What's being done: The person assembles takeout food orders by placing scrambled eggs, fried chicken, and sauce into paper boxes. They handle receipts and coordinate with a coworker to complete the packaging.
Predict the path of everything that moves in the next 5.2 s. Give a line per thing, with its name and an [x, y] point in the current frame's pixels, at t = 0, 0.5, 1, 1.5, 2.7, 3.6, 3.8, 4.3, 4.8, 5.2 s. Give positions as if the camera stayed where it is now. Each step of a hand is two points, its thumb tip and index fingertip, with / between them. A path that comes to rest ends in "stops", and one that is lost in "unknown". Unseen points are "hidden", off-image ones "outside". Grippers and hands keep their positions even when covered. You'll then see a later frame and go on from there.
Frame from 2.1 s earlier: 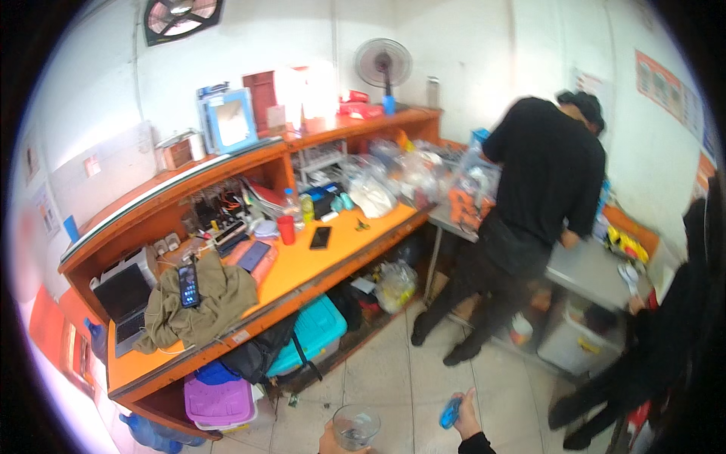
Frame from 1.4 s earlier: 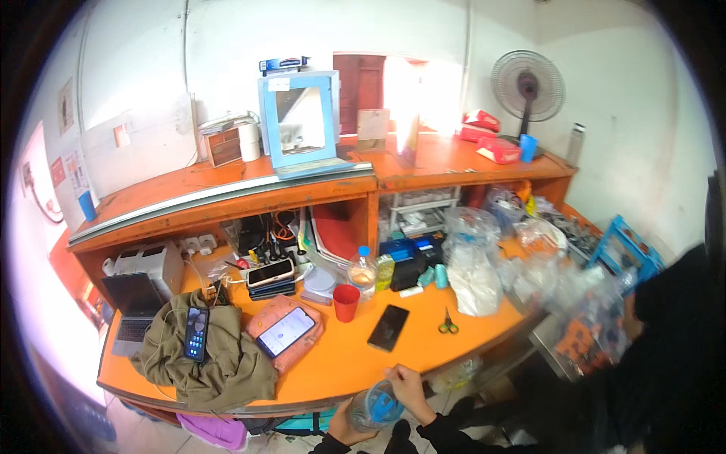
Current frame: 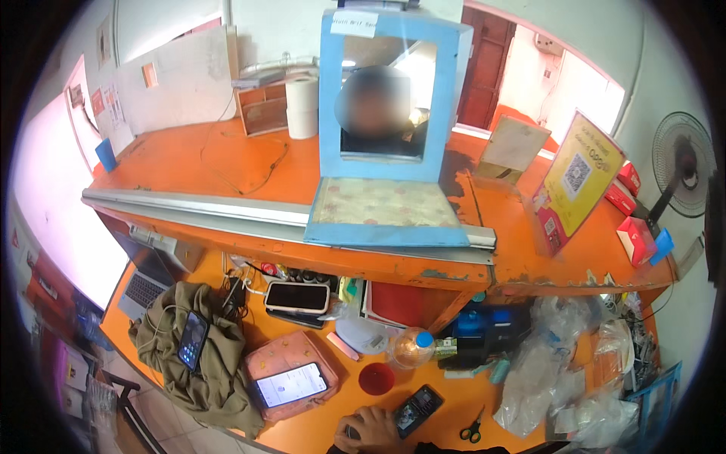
clear plastic jar: [355, 432] [187, 244] [284, 116] [289, 126] [290, 132] stops
blue jar lid: hidden [147, 238] [275, 79] [285, 89] [285, 88] [285, 88] [285, 88] [285, 88] hidden hidden
black smartphone: [415, 411] [415, 411] [415, 411] [415, 411] [418, 407] [415, 399] [415, 399] [415, 399] [407, 405] [413, 393]
crumpled teal wrapper: [497, 371] [497, 371] [497, 371] [497, 371] [490, 372] [410, 415] [421, 414] [383, 446] [340, 443] [347, 441]
white paper scrap: [458, 375] [458, 375] [458, 375] [458, 375] [458, 375] [393, 409] [389, 404] [370, 421] [324, 420] [340, 423]
left hand: [373, 402]/[357, 377] [215, 267]/[167, 226] [310, 112]/[262, 98] [306, 132]/[256, 109] [423, 427]/[424, 413] [407, 402]/[402, 394] [399, 402]/[399, 391] [383, 424]/[386, 420] [325, 415]/[328, 416] [328, 409]/[338, 416]
right hand: [345, 436]/[347, 417] [420, 419]/[419, 405] [433, 426]/[436, 416] [498, 364]/[513, 350] [461, 375]/[487, 359] [408, 430]/[417, 424] [422, 423]/[431, 409] [382, 446]/[376, 434] [389, 431]/[420, 413] [413, 429]/[426, 412]

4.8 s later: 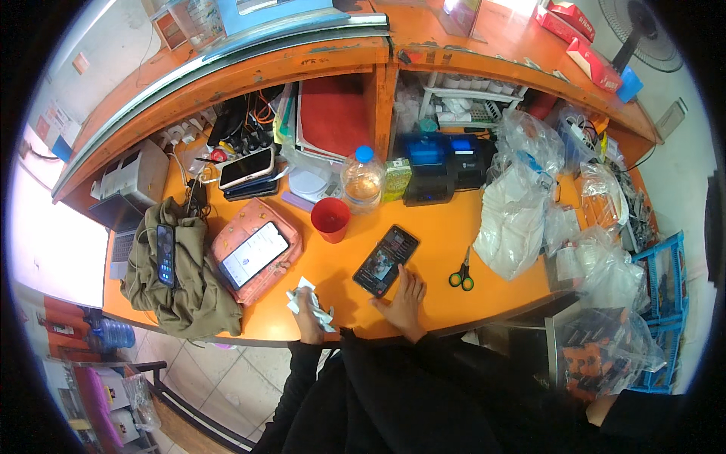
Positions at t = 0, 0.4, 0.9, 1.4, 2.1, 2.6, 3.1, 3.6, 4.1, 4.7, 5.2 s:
black smartphone: [386, 261] [390, 247] [392, 250] [392, 250] [391, 246] [391, 246] [391, 246] [391, 246] [391, 246] [391, 246] hidden
crumpled teal wrapper: [321, 317] [328, 312] [333, 293] [334, 296] [355, 294] [383, 287] [417, 251] [425, 251] [428, 285] [439, 406] outside
white paper scrap: [302, 295] [319, 297] [327, 285] [327, 288] [351, 281] [384, 280] [421, 251] [426, 249] [427, 281] [442, 399] [438, 450]
left hand: [300, 288]/[307, 291] [302, 280]/[316, 288] [327, 270]/[325, 272] [327, 280]/[325, 271] [349, 270]/[355, 258] [346, 277]/[368, 253] [378, 274]/[373, 257] [379, 275]/[375, 259] [373, 267]/[374, 254] [374, 250]/[372, 239] [472, 340]/[480, 325]
right hand: [374, 295]/[402, 266] [401, 289]/[409, 267] [403, 276]/[411, 259] [405, 275]/[412, 261] [350, 310]/[347, 284] [363, 298]/[372, 275] [419, 250]/[413, 233] [420, 248]/[418, 236] [425, 281]/[427, 271] [439, 395]/[450, 390] [436, 450]/[446, 449]

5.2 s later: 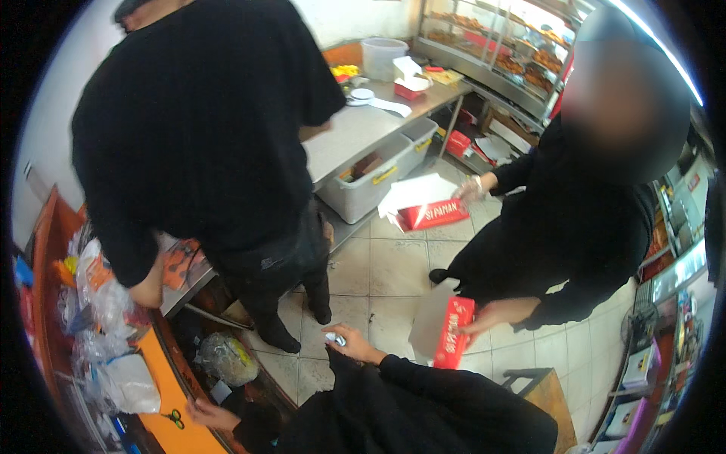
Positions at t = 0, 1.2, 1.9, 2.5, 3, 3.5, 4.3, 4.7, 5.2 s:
crumpled teal wrapper: [337, 339] hidden [338, 109] [335, 93] stops
white paper scrap: [331, 336] hidden [319, 132] [292, 128] stops
red and white takeout box: [410, 82] [410, 82] [410, 79] [360, 104] [355, 104] [353, 109] [334, 97] stops
red and white takeout box: [424, 205] [424, 205] [424, 205] [424, 205] [424, 205] [424, 205] [405, 99] [408, 90] [410, 85]
left hand: [197, 402]/[187, 398] [403, 176]/[407, 182] [323, 129]/[314, 132] [345, 145]/[332, 144] [337, 131]/[330, 137] [336, 135]/[327, 141] [394, 101]/[399, 96] [399, 105]/[398, 106] [404, 105]/[403, 106]
right hand: [329, 343]/[324, 331] [406, 173]/[406, 168] [407, 100]/[409, 97] [373, 120]/[372, 116] [380, 114]/[374, 119] [374, 115]/[376, 117] [418, 112]/[422, 113] [418, 111]/[419, 112] [416, 111]/[417, 112]

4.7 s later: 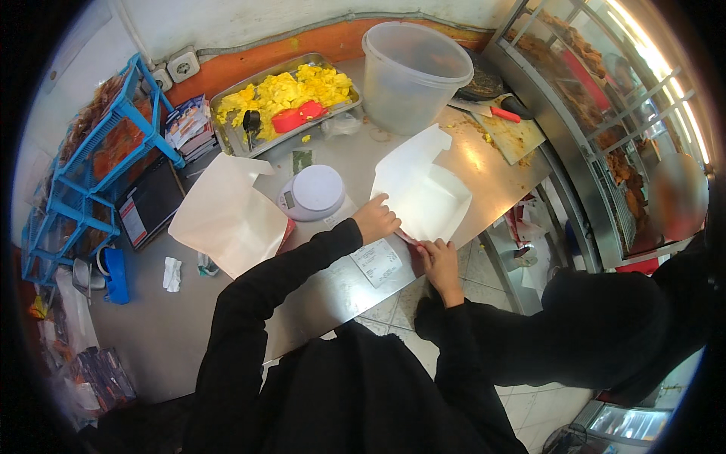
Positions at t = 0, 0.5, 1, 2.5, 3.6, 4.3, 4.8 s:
red and white takeout box: [423, 193] [430, 192] [435, 190] [422, 175] stops
left hand: [389, 224]/[387, 224] [402, 224]/[397, 225] [408, 227]/[402, 226] [371, 276]/[355, 240] [365, 258]/[361, 238] unknown
right hand: [421, 248]/[424, 246] [418, 248]/[419, 245] [423, 244]/[423, 241] [387, 273]/[387, 260] [387, 266]/[383, 257] stops

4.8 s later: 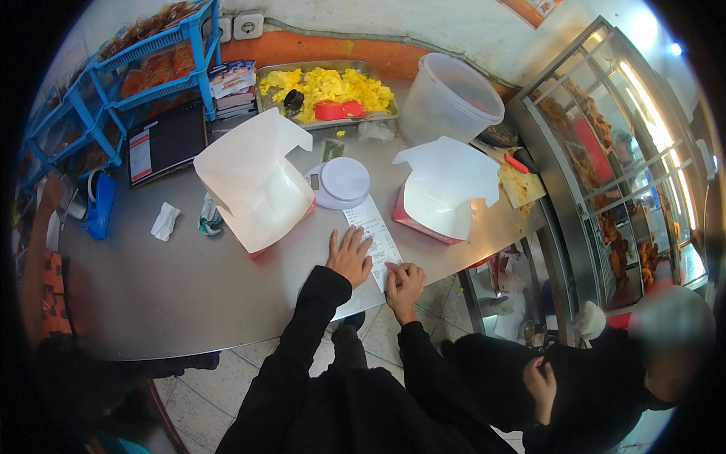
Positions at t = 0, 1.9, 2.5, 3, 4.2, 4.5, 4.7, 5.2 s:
sauce-stained steel mixing bowl: hidden [526, 332] [526, 332] [526, 332] [526, 332] [526, 332] [527, 332] [526, 362]
right hand: [392, 273]/[390, 266] [481, 425]/[469, 416] [502, 362]/[498, 359] [543, 354]/[540, 352] [515, 360]/[511, 360] [527, 343]/[522, 344] [528, 342]/[526, 341] [522, 382]/[519, 382]

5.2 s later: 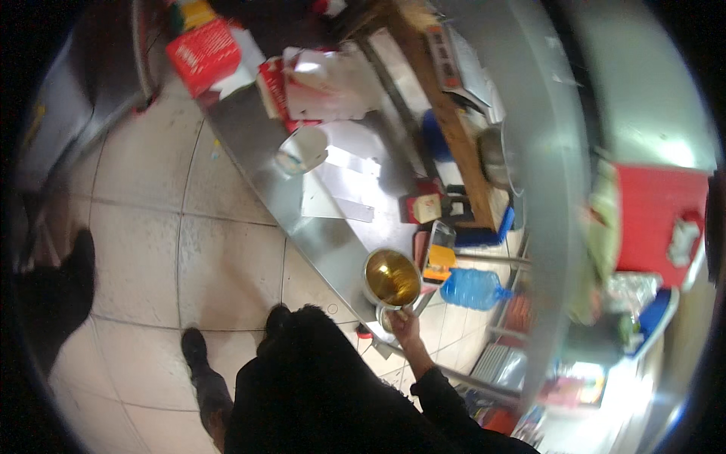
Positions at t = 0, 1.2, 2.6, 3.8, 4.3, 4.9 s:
sauce-stained steel mixing bowl: [391, 278] outside outside outside outside outside
left hand: [228, 420]/[210, 410] outside outside outside outside outside
right hand: [403, 307]/[400, 304] outside outside outside outside outside

